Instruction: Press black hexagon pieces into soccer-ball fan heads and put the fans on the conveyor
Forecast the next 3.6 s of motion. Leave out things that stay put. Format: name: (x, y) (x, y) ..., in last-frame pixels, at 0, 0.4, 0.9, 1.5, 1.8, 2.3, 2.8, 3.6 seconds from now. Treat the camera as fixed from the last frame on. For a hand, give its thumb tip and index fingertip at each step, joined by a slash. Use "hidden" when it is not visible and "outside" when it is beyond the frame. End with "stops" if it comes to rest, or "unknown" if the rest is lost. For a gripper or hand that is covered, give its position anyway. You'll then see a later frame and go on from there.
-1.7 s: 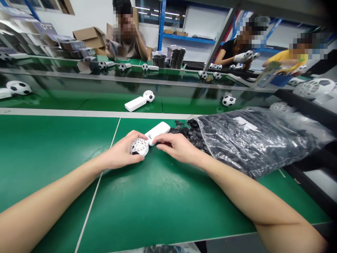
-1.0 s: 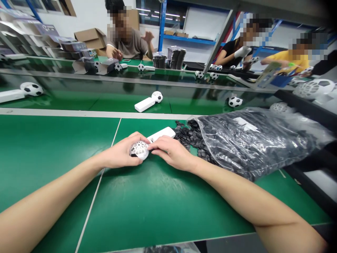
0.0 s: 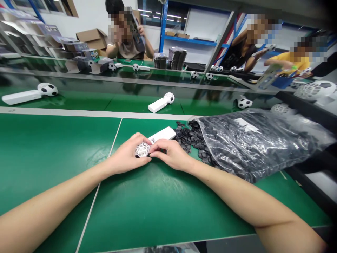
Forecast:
white soccer-ball handheld fan: (152, 141) (151, 141) (148, 117) (140, 90) (193, 70) stops
left hand: (149, 157)/(152, 147) (147, 157)/(151, 147) (143, 128)/(141, 120) (142, 108)/(135, 95) (146, 131)/(144, 120) (149, 142)/(138, 148) (150, 138)/(142, 146) (151, 148)/(146, 147)
right hand: (151, 154)/(151, 156) (149, 154)/(153, 154) (150, 153)/(152, 149) (153, 161)/(153, 159) (152, 168)/(151, 163) (148, 170)/(149, 164) (153, 157)/(154, 147) (169, 138)/(171, 140)

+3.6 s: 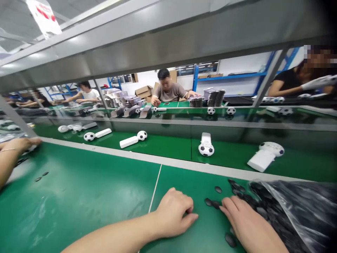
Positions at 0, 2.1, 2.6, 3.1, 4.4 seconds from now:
right hand: (222, 209)/(225, 211) (202, 222)/(214, 223) unknown

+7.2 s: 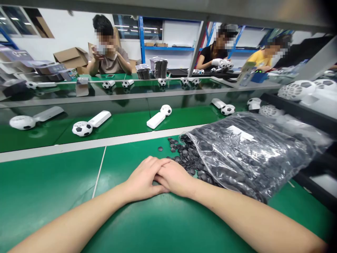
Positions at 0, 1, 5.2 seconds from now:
white soccer-ball handheld fan: (36, 119) (36, 119) (44, 186)
left hand: (169, 190)/(171, 161) (168, 189)/(172, 161) (105, 178)/(101, 154)
right hand: (152, 175)/(151, 178) (151, 176)/(150, 175) outside

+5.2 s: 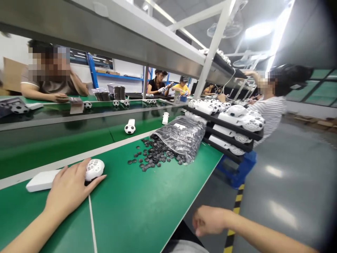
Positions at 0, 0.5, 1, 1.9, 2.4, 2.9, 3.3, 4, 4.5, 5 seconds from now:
white soccer-ball handheld fan: (66, 176) (58, 188) (93, 174) (109, 167) (111, 168) (111, 168) (112, 167) (104, 163) stops
black hexagon piece: hidden hidden (137, 148) (124, 161) (123, 164) (122, 164) (123, 164) hidden hidden hidden
black hexagon piece: hidden hidden hidden hidden hidden hidden hidden (131, 162) (127, 155) (128, 155)
left hand: (102, 176)/(91, 161) (99, 175)/(81, 162) (121, 166)/(108, 152) (126, 165)/(117, 151) (125, 165)/(117, 152) (125, 166)/(117, 152) (125, 165)/(118, 151) (105, 167)/(118, 151) (106, 167)/(116, 152) (108, 166)/(116, 153)
right hand: (200, 243)/(195, 240) (141, 153)/(137, 152) (139, 150)/(136, 150) (126, 161)/(125, 162) (124, 165)/(122, 152) (124, 164)/(120, 152) (125, 161)/(121, 153) (133, 165)/(130, 163) (129, 156)/(124, 157) (130, 153)/(127, 156)

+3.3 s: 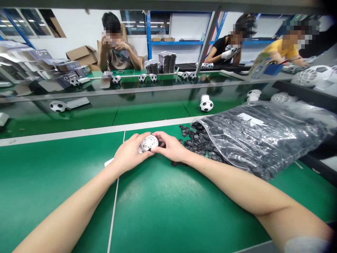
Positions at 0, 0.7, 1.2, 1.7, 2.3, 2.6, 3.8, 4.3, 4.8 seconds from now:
white soccer-ball handheld fan: (140, 148) (135, 141) (138, 140) (136, 142) (135, 141) (134, 141) (141, 138) (145, 138) (148, 138)
black hexagon piece: hidden (160, 149) (155, 142) (157, 143) (152, 147) (150, 149) hidden hidden hidden
black hexagon piece: hidden hidden hidden hidden hidden hidden (168, 143) (160, 142) (154, 150)
left hand: (152, 151)/(149, 133) (134, 145)/(149, 132) (135, 145)/(148, 133) (137, 146)/(148, 134) (150, 156)/(148, 134) (153, 154)/(148, 136) (153, 154)/(151, 135) (154, 156)/(155, 138) (152, 156)/(155, 139)
right hand: (153, 147)/(151, 136) (161, 153)/(159, 149) (158, 143)/(152, 143) (159, 141)/(155, 142) (155, 148)/(155, 147) (152, 148)/(153, 148) (168, 146)/(168, 145) (161, 144)/(158, 142) (156, 150)/(153, 150)

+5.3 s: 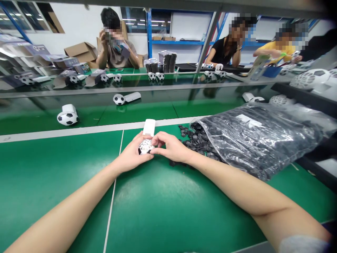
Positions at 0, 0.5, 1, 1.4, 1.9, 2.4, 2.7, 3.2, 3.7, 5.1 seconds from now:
white soccer-ball handheld fan: (147, 138) (150, 138) (151, 136) (150, 139) (150, 141) (152, 142) (153, 142) (154, 141) (151, 142) (182, 103)
black hexagon piece: hidden hidden (172, 140) (163, 143) (150, 149) (148, 150) (148, 149) (148, 148) hidden hidden
left hand: (152, 155)/(154, 139) (152, 157)/(155, 140) (148, 152)/(150, 136) (147, 154)/(150, 136) (146, 155)/(152, 139) (150, 153)/(151, 138) (150, 153)/(151, 138) (149, 151)/(151, 136) (125, 125)/(127, 126) (148, 147)/(146, 139)
right hand: (151, 152)/(153, 146) (155, 145)/(158, 140) (173, 143)/(172, 141) (175, 139)/(172, 140) (152, 151)/(149, 152) (149, 150)/(151, 150) (149, 149)/(151, 149) (148, 149)/(152, 148) (162, 150)/(159, 133) (165, 187)/(162, 184)

